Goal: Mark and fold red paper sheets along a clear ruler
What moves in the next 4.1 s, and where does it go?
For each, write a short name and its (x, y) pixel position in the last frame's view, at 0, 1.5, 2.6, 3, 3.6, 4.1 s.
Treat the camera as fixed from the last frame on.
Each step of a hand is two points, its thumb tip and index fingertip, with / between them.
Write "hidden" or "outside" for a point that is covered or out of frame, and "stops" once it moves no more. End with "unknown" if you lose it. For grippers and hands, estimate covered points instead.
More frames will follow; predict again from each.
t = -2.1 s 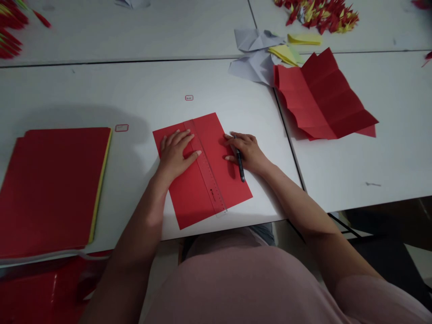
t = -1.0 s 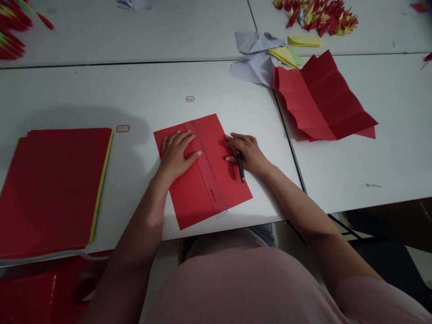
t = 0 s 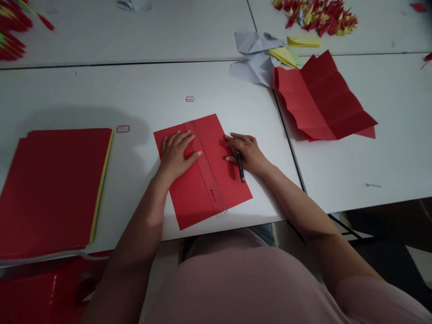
black pen: (240, 165) (235, 168) (253, 142) (249, 155) (233, 193) (231, 191)
right hand: (225, 159)/(223, 146) (223, 160)/(219, 146) (233, 141)/(236, 138) (231, 148)/(234, 151) (218, 186)/(216, 185) (216, 187)/(212, 180)

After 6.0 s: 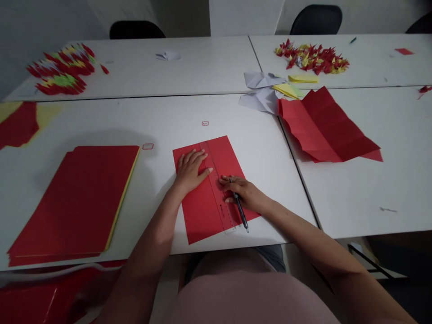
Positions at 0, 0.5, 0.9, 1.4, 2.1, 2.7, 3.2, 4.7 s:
black pen: (240, 208) (240, 208) (239, 209) (252, 172) (244, 166) (264, 166) (259, 166) (259, 166)
right hand: (224, 202)/(220, 193) (226, 201)/(221, 193) (226, 200)/(222, 193) (245, 162)/(250, 161) (240, 158)/(246, 156) (269, 153)/(258, 153) (245, 164)/(245, 151) (224, 165)/(214, 155)

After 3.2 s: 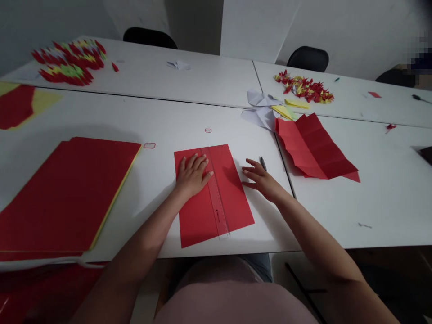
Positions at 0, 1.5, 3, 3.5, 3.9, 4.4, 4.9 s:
right hand: (245, 172)/(244, 160) (224, 172)/(215, 161) (215, 163)/(206, 157) (214, 156)/(207, 150) (219, 165)/(211, 156) (232, 199)/(221, 186) (243, 229)/(227, 217)

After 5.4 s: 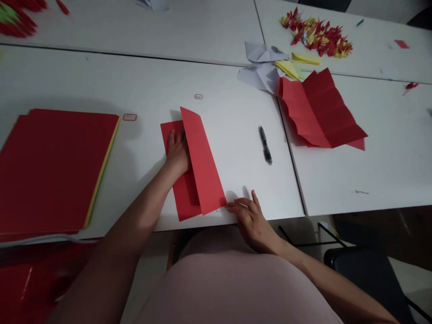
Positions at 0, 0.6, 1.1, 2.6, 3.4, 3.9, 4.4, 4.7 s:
red paper sheet: (196, 167) (197, 168) (206, 166) (202, 172) (199, 172) stops
clear ruler: hidden hidden (210, 167) (194, 173) hidden hidden hidden hidden
left hand: (203, 154)/(201, 133) (199, 150)/(201, 128) (202, 145)/(200, 134) (188, 150)/(200, 141) (192, 149)/(201, 135) (193, 148)/(200, 133) (191, 148)/(201, 134) (189, 148)/(199, 137)
right hand: (242, 218)/(227, 212) (220, 218)/(224, 194) (247, 187)/(251, 171) (220, 165)/(210, 158) (223, 164)/(214, 161) (231, 183)/(221, 181) (242, 215)/(232, 217) (231, 179)/(220, 172)

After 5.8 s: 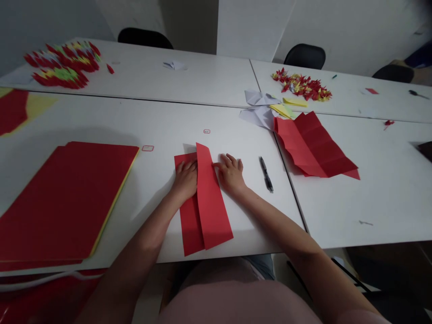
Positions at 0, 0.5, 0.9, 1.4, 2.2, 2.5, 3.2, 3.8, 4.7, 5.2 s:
red paper sheet: (205, 199) (205, 199) (205, 199) (206, 200) (224, 188) (225, 182) (226, 178) (227, 181) (226, 180) (224, 185)
clear ruler: hidden hidden hidden (208, 196) (200, 198) (207, 191) (211, 190) (213, 192) (215, 184) (212, 190)
left hand: (201, 175)/(209, 164) (197, 176)/(208, 164) (196, 176)/(207, 163) (201, 177)/(213, 166) (191, 178)/(188, 170) (204, 174)/(198, 163) (208, 179)/(203, 163) (209, 179)/(204, 162) (210, 173)/(208, 161) (208, 177)/(207, 165)
right hand: (222, 169)/(213, 164) (217, 159)/(210, 155) (215, 151)/(208, 149) (222, 244)/(222, 215) (255, 199)/(254, 209) (254, 193)/(250, 200) (255, 189)/(251, 191) (253, 191)/(249, 194) (254, 191)/(246, 196) (252, 201)/(248, 212)

